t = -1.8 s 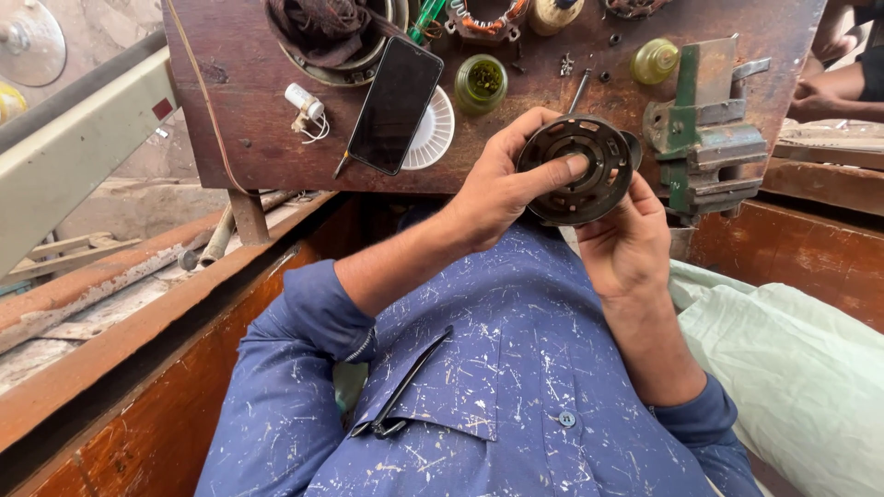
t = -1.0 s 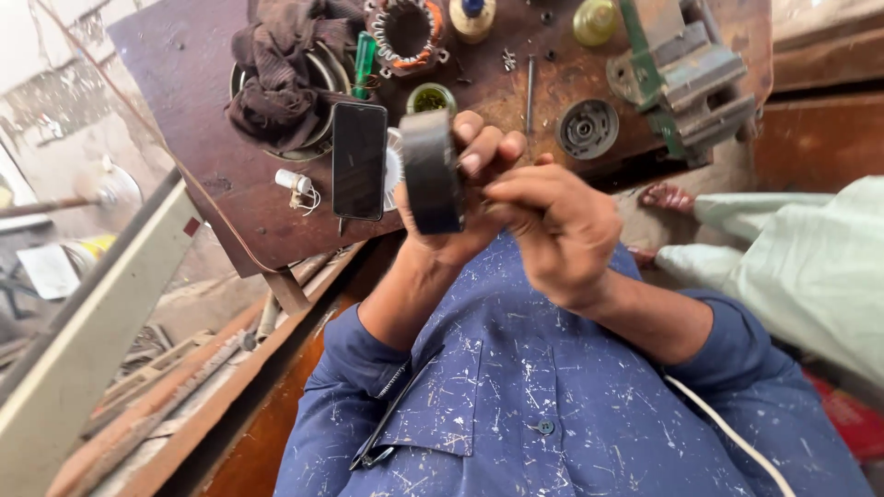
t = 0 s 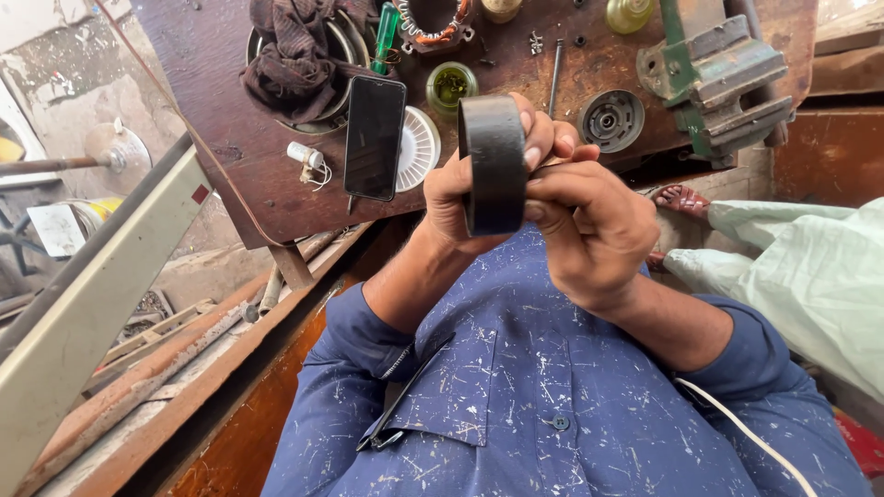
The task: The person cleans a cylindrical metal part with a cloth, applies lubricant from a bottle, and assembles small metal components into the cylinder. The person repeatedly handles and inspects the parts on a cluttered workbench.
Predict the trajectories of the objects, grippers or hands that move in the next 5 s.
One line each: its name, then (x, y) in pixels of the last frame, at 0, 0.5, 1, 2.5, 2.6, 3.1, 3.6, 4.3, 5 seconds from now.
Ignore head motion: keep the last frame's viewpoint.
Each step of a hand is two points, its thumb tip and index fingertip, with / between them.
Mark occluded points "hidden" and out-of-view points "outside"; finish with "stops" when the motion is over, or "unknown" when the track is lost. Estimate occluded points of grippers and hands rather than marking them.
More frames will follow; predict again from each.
black cylindrical metal motor housing: (493, 166) (518, 159) (499, 120) (490, 149) (490, 151) (497, 151) (543, 132) (519, 135) (509, 131)
small metal rivet: hidden hidden hidden (583, 186) (561, 183) (544, 180) hidden hidden hidden
left hand: (483, 168)/(520, 137) (509, 157)/(529, 124) (508, 117)/(490, 88) (524, 132)/(538, 140) (527, 128)/(534, 148) (534, 153)/(537, 155) (531, 132)/(583, 83) (496, 131)/(503, 118) (479, 142)/(489, 136)
right hand: (525, 200)/(535, 185) (555, 179)/(540, 169) (550, 125)/(538, 118) (584, 187)/(602, 169) (567, 191)/(581, 170) (547, 192)/(560, 169) (582, 166)/(573, 141) (574, 134)/(542, 140) (516, 168)/(511, 124)

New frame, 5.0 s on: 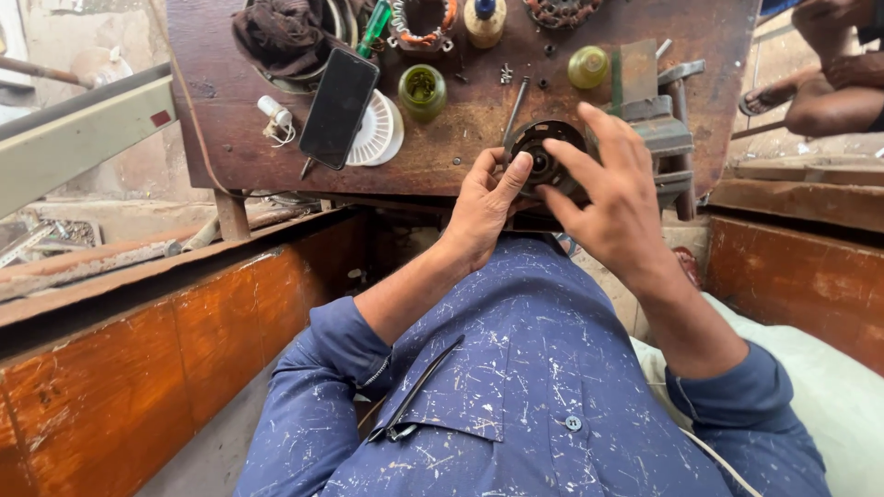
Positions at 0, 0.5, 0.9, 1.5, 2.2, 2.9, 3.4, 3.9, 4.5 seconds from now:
black cylindrical metal motor housing: (548, 157) (545, 159) (548, 154) (537, 160) (476, 157) (495, 152) (494, 156) (493, 156) (486, 155)
left hand: (520, 159)/(526, 158) (520, 161)/(523, 156) (522, 155)/(528, 153) (517, 152)/(532, 162) (448, 152)/(465, 157) (469, 147)/(481, 152) (472, 149)/(483, 156) (475, 151)/(483, 158) (458, 147)/(475, 151)
right hand: (548, 191)/(557, 149) (540, 178)/(555, 140) (539, 174)/(556, 141) (524, 192)/(535, 185) (523, 118)/(519, 102) (497, 170)/(497, 135) (495, 165)/(500, 132) (502, 179)/(496, 133) (500, 159)/(505, 119)

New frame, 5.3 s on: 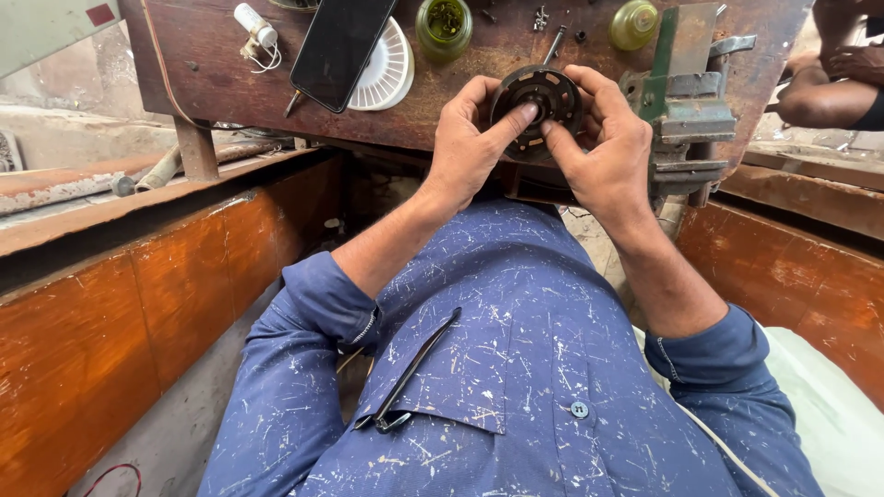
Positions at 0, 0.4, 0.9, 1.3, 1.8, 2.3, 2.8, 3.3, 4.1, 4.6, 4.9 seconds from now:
black cylindrical metal motor housing: (536, 113) (540, 118) (537, 125) (537, 125) (537, 126) (540, 130) (534, 131) (530, 139) (499, 134) (503, 131) (509, 132)
left hand: (529, 109)/(522, 103) (532, 112)/(522, 108) (535, 119)/(523, 114) (532, 120)/(524, 112) (533, 122)/(525, 109) (530, 122)/(524, 112) (531, 124)/(524, 111) (532, 134)/(524, 115) (502, 126)/(496, 115) (505, 123)/(500, 113) (512, 126)/(506, 114)
right hand: (549, 122)/(572, 68) (543, 140)/(566, 69) (544, 143)/(557, 71) (540, 146)/(556, 74) (540, 148)/(559, 83) (540, 150)/(555, 85) (540, 148)/(554, 90) (533, 154)/(549, 110) (572, 104)/(572, 91) (552, 104)/(541, 92) (544, 129)/(541, 105)

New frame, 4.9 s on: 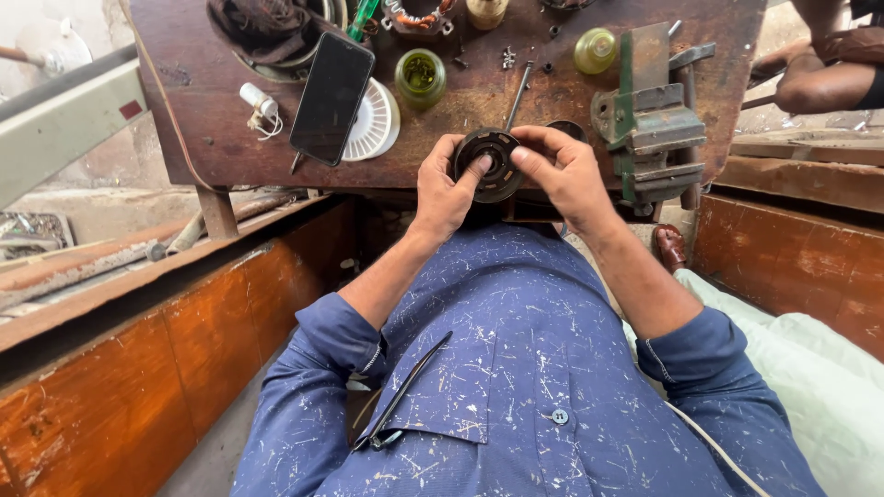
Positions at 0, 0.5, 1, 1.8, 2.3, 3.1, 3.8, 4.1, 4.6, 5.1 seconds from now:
black cylindrical metal motor housing: (488, 164) (551, 161) (484, 181) (478, 176) (496, 179) (505, 185) (436, 235) (446, 239) (463, 235) (503, 234)
left hand: (490, 158)/(483, 148) (548, 158)/(539, 145) (488, 174)/(480, 166) (478, 169)/(469, 160) (495, 179)/(488, 162) (501, 184)/(493, 170) (455, 238)/(466, 216) (473, 213)/(477, 219) (465, 225)/(490, 207) (498, 234)/(508, 208)
right hand: (519, 158)/(514, 136) (554, 174)/(562, 132) (545, 87)/(547, 80) (536, 81)/(536, 79) (512, 153)/(498, 152) (513, 167)/(498, 159) (496, 210)/(492, 196) (495, 214)/(492, 201) (502, 207)/(502, 194) (536, 205)/(526, 199)

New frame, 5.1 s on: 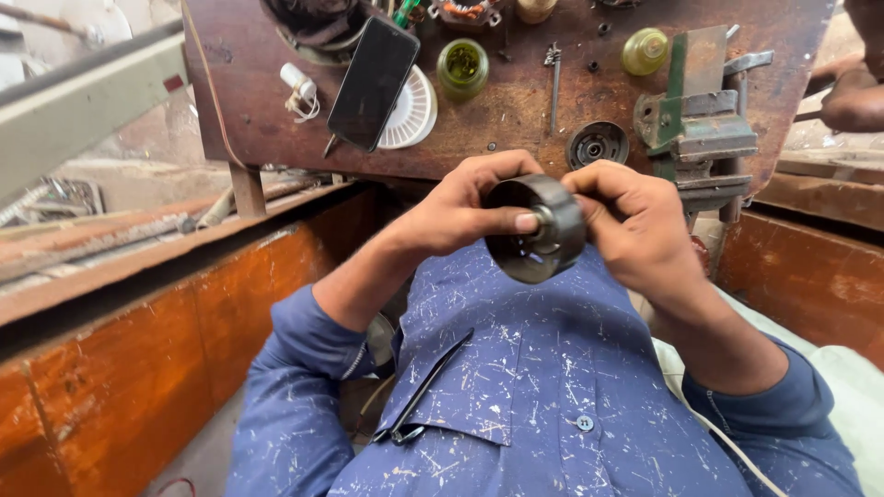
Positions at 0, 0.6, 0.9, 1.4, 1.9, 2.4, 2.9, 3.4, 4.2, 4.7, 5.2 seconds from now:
black cylindrical metal motor housing: (535, 228) (545, 212) (546, 210) (537, 194) (624, 121) (684, 47) (704, 0) (699, 1) (691, 23) (692, 21) (678, 26)
hammer with wooden handle: (739, 113) (739, 113) (739, 113) (739, 113) (739, 113) (739, 113) (751, 103) (753, 84) (826, 47) (823, 43) (802, 47)
left hand: (531, 226)/(541, 200) (544, 212)/(538, 188) (541, 206)/(536, 186) (545, 186)/(542, 162) (629, 110)/(619, 88) (689, 40)/(685, 17) (706, 1)/outside outside (696, 14)/outside (690, 12)/outside (679, 14)/(669, 9)
right hand: (570, 199)/(561, 192) (594, 190)/(568, 185) (582, 209)/(564, 184) (581, 186)/(561, 167) (675, 117)/(654, 103) (797, 69)/(814, 55) (740, 98)/(765, 75) (738, 85)/(762, 70) (798, 64)/(851, 5) (786, 67)/(830, 11) (782, 62)/(821, 10)

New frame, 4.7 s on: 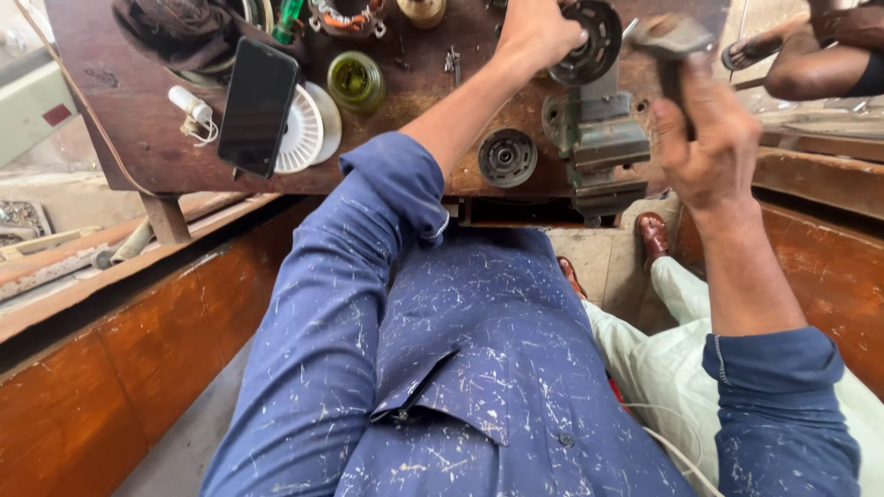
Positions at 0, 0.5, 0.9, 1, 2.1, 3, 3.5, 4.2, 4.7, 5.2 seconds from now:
black cylindrical metal motor housing: (583, 41) (571, 45) (568, 41) (571, 36) (565, 49) (574, 37) (571, 86) (562, 202) (547, 206) (538, 212)
hammer with wooden handle: (674, 88) (659, 89) (669, 81) (646, 87) (647, 86) (649, 85) (659, 123) (656, 167) stops
left hand: (579, 33)/(566, 14) (570, 34)/(560, 28) (565, 37)/(555, 27) (564, 37)/(554, 33) (566, 30)/(564, 17) (565, 28)/(555, 24) (572, 82)/(569, 67) (556, 194)/(545, 160) (548, 199)/(534, 170) (541, 207)/(531, 182)
right hand: (651, 105)/(680, 52) (651, 99)/(677, 48) (647, 94)/(661, 49) (644, 93)/(656, 44) (646, 92)/(669, 46) (649, 94)/(682, 44) (644, 109)/(658, 80) (579, 206)/(583, 174) (577, 202)/(570, 178) (563, 211)/(557, 189)

